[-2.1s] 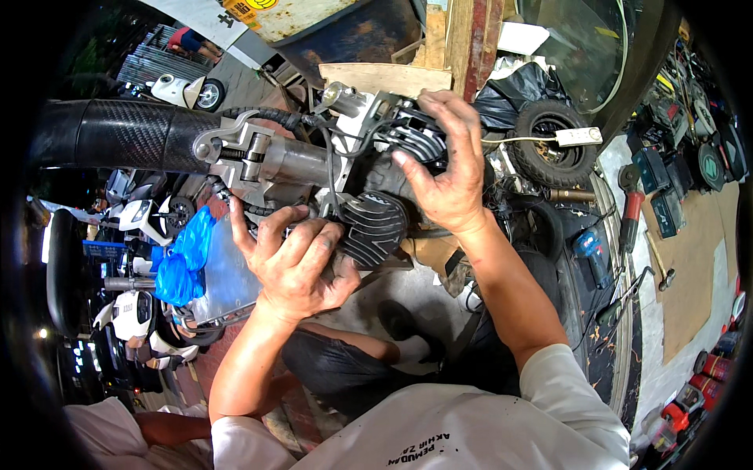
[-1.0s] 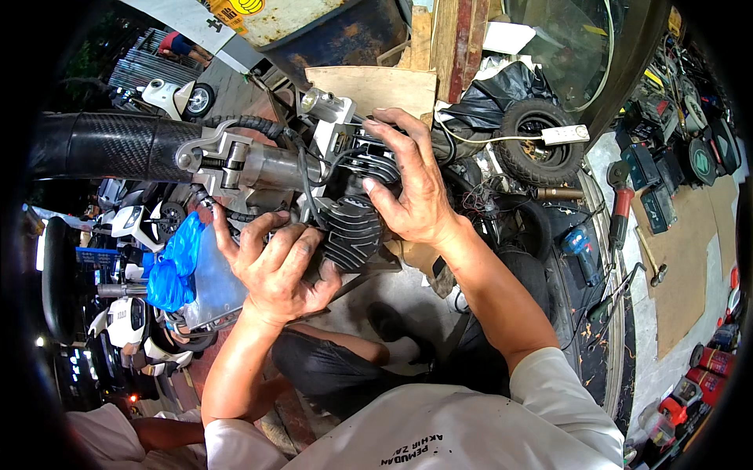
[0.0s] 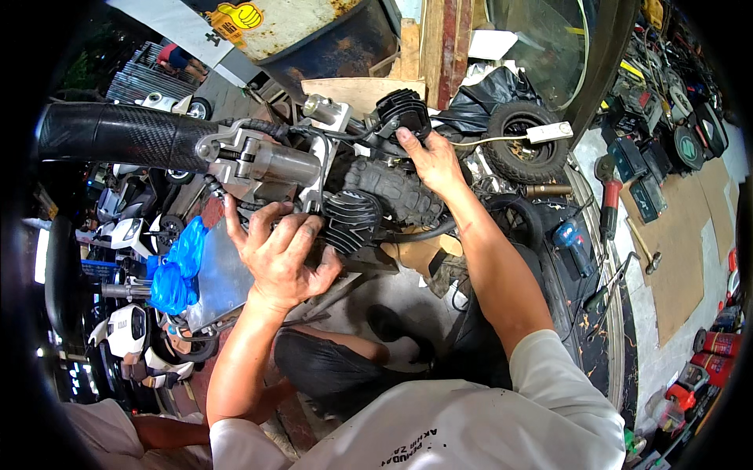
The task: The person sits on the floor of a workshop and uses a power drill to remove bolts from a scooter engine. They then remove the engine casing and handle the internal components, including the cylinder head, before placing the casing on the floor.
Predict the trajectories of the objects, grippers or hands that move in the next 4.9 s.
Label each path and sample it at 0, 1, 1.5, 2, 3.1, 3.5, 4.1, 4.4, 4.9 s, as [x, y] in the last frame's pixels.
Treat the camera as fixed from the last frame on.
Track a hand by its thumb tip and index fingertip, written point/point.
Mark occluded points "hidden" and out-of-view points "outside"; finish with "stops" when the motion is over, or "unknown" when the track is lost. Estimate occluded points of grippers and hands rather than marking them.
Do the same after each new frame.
black finned LED headlight with silver bracket: [351, 220] [351, 220] [351, 220] [351, 220] [362, 219] [358, 210] [350, 211] [366, 202] [373, 212]
black finned LED headlight: [401, 114] [399, 152] [403, 167] [409, 140] stops
right hand: [399, 132]/[410, 144] [404, 180]/[397, 149] [395, 198]/[395, 168] [415, 212]/[382, 188] [364, 244]/[368, 182] [365, 228]/[359, 174] [360, 228]/[353, 170] [372, 214]/[378, 160] [412, 209]/[365, 176]

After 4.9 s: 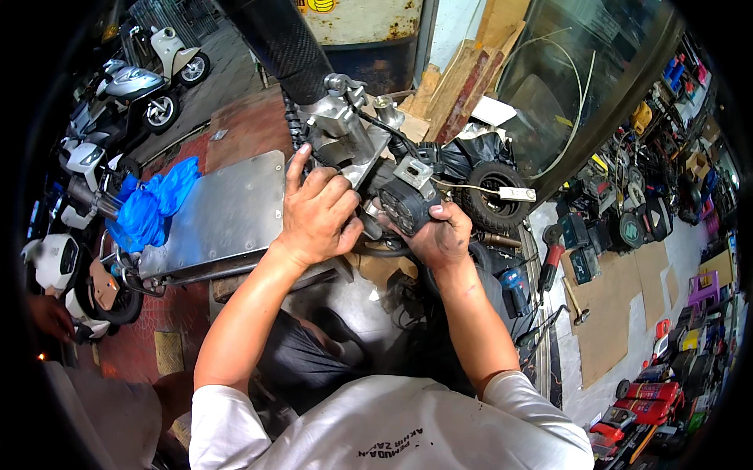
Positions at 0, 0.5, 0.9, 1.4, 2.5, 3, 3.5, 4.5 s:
black finned LED headlight with silver bracket: [407, 202] [410, 205] [408, 206] [391, 204] [375, 207] stops
left hand: [354, 218]/[348, 202] [354, 217]/[350, 201] [353, 218]/[349, 202] [350, 200]/[342, 196] [334, 192]/[342, 181] [338, 191]/[340, 183] [339, 194]/[340, 188] [341, 199]/[335, 195]
right hand: [438, 208]/[401, 174] [446, 210]/[399, 179] [443, 213]/[397, 178] [388, 221]/[407, 176] [353, 231]/[389, 183] stops

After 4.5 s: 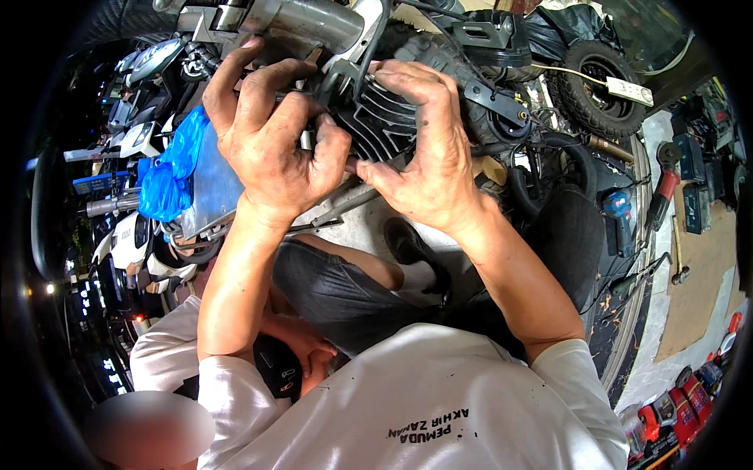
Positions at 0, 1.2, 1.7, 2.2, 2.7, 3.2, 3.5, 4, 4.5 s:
black finned LED headlight with silver bracket: [380, 119] [382, 112] [384, 112] [405, 119] [473, 126] [474, 119] [482, 111] [502, 102] [503, 117]
left hand: [325, 114]/[316, 111] [326, 116]/[321, 105] [325, 114]/[321, 104] [318, 112]/[315, 101] [327, 107]/[321, 96] [313, 100]/[298, 97] [324, 100]/[297, 104] [316, 102]/[295, 115] [288, 93]/[281, 81]
right hand: [366, 159]/[386, 76] [371, 148]/[395, 67] [371, 147]/[392, 68] [379, 151]/[425, 78] [507, 91]/[476, 86] [515, 89]/[467, 87] [528, 80]/[474, 78] [553, 86]/[493, 75] [564, 108]/[499, 93]

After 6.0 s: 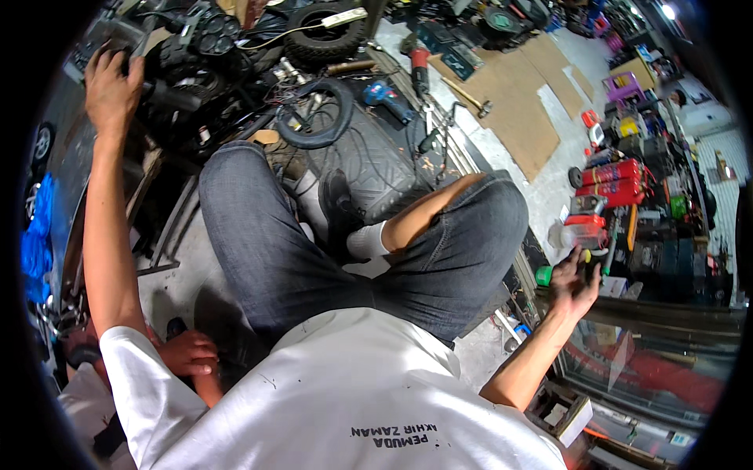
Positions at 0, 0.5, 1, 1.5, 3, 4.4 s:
left hand: [139, 55]/[125, 49] [133, 59]/[119, 54] [117, 78]/[113, 75] [128, 75]/[123, 75] [103, 95]/[107, 89] [239, 234]/[235, 227]
right hand: [600, 266]/[591, 254] [640, 241]/[628, 227] [452, 130]/[463, 137] [441, 123]/[444, 137] [355, 181]/[362, 179] [498, 82]/[497, 82]

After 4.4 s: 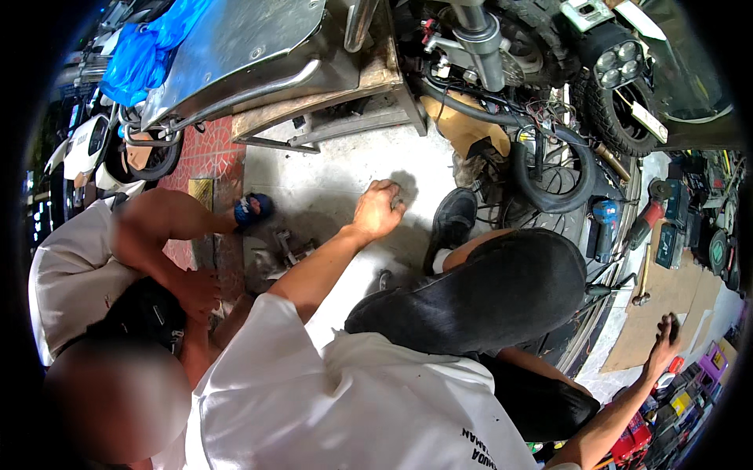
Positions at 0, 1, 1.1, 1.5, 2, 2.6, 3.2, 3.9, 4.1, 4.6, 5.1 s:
small metal bolt: hidden hidden hidden hidden hidden hidden [397, 144] [561, 171] [618, 163] [614, 58] outside
left hand: [399, 204]/[401, 192] [397, 142]/[394, 112] [399, 132]/[400, 103] [399, 133]/[401, 113] [398, 134]/[409, 112] [398, 147]/[398, 133] [400, 152]/[393, 142] [562, 180]/[563, 168] [599, 165]/[607, 154] [579, 83]/[597, 42] outside
right hand: [668, 318]/[668, 311] [646, 330]/[643, 327] [643, 334]/[642, 331] [637, 337]/[636, 335] [636, 334]/[635, 331] [636, 330]/[635, 328] [633, 330]/[633, 327] [636, 222]/[639, 209] [621, 181]/[626, 171] [619, 68]/[604, 65] outside

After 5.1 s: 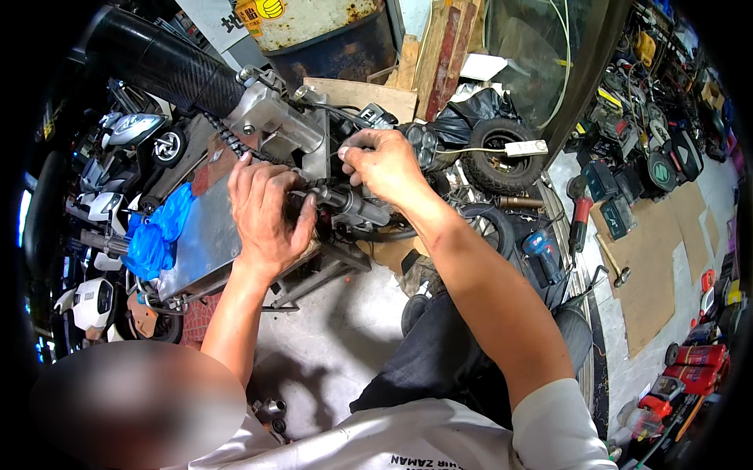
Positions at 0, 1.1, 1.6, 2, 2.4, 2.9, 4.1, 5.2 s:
small metal bolt: [342, 153] [334, 168] [336, 169] hidden hidden hidden hidden hidden
left hand: [308, 197]/[296, 175] [303, 198]/[295, 182] [308, 198]/[299, 185] [311, 199]/[303, 183] [310, 198]/[303, 184] [311, 198]/[303, 183] [309, 196]/[303, 180] [631, 237]/[618, 246]
right hand: [344, 152]/[344, 157] [336, 168]/[338, 165] [339, 174]/[344, 158] [338, 163]/[341, 152] [338, 160]/[340, 148] [333, 161]/[345, 150] [482, 213]/[475, 210] [634, 361]/[631, 368]

